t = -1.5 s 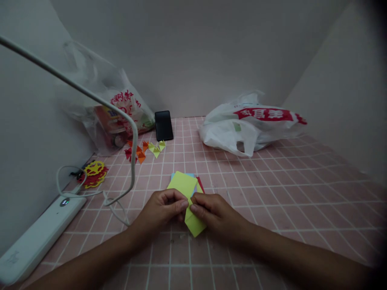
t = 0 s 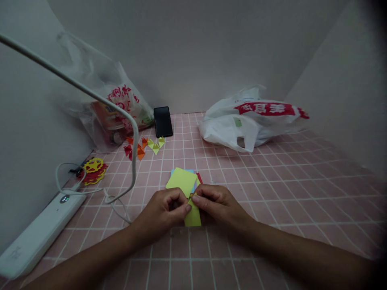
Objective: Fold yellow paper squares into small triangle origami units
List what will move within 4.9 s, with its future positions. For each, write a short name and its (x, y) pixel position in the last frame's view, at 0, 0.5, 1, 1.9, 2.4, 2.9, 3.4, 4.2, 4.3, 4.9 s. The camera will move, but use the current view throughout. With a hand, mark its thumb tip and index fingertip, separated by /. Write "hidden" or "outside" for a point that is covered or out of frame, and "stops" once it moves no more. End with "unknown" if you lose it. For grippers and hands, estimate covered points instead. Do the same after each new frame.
folded yellow paper: (192, 214) (194, 214) (194, 208) (193, 202) (192, 203) (193, 206) (194, 206) (191, 222) (191, 219) (193, 217)
left hand: (191, 206)/(184, 214) (191, 201)/(183, 210) (188, 197)/(187, 202) (189, 195)/(185, 201) (189, 196)/(183, 202) (185, 200)/(181, 209) (189, 197)/(184, 204) (189, 195)/(181, 209) (188, 193)/(183, 208) (194, 209)/(182, 217)
right hand: (192, 199)/(201, 209) (191, 195)/(201, 205) (192, 190)/(198, 200) (191, 193)/(197, 203) (190, 195)/(196, 204) (188, 198)/(194, 204) (190, 196)/(196, 204) (186, 212)/(194, 220) (187, 207)/(196, 217) (190, 201)/(201, 209)

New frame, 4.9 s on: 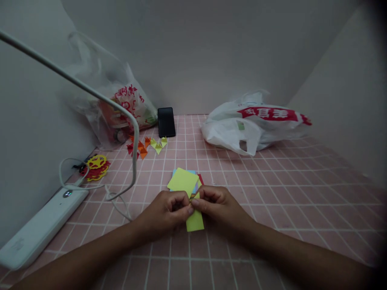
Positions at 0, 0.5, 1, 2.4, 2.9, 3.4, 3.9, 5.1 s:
folded yellow paper: (194, 217) (199, 203) (193, 200) (192, 208) (194, 208) (193, 208) (195, 209) (189, 201)
left hand: (195, 209)/(183, 216) (189, 199)/(190, 198) (192, 201)/(187, 204) (189, 202)/(185, 207) (191, 203)/(185, 208) (190, 200)/(186, 205) (194, 203)/(187, 208) (186, 192)/(181, 201)
right hand: (192, 200)/(201, 209) (197, 185)/(199, 197) (193, 198)/(195, 198) (196, 202)/(195, 202) (193, 201)/(194, 198) (200, 201)/(196, 202) (194, 201)/(195, 202) (197, 193)/(193, 191)

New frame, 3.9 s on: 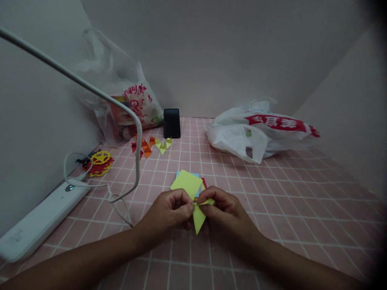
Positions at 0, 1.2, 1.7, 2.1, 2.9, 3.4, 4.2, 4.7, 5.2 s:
folded yellow paper: (200, 213) (193, 205) (194, 207) (192, 207) (194, 209) (196, 203) (195, 204) stops
left hand: (198, 207)/(191, 211) (191, 195)/(184, 204) (195, 198)/(192, 205) (196, 198)/(187, 208) (195, 200)/(192, 209) (195, 201)/(193, 197) (192, 197)/(193, 201) (193, 195)/(191, 203) (194, 196)/(188, 204)
right hand: (199, 205)/(199, 206) (202, 197)/(198, 195) (202, 200)/(200, 208) (201, 199)/(203, 210) (198, 197)/(205, 214) (202, 193)/(205, 211) (199, 198)/(204, 210) stops

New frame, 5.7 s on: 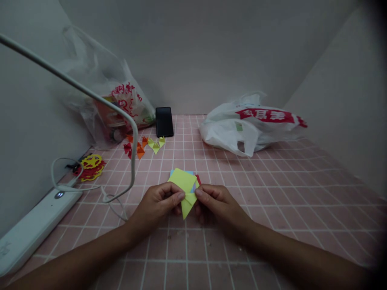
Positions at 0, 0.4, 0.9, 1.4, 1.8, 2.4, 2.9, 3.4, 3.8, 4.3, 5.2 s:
right hand: (194, 190)/(196, 208) (194, 187)/(196, 205) (188, 199)/(194, 209) (187, 200)/(194, 212) (189, 196)/(196, 208) (187, 198)/(195, 210) (188, 199)/(193, 202) (193, 189)/(194, 201) (192, 191)/(196, 202) (191, 192)/(196, 206) (191, 195)/(196, 205)

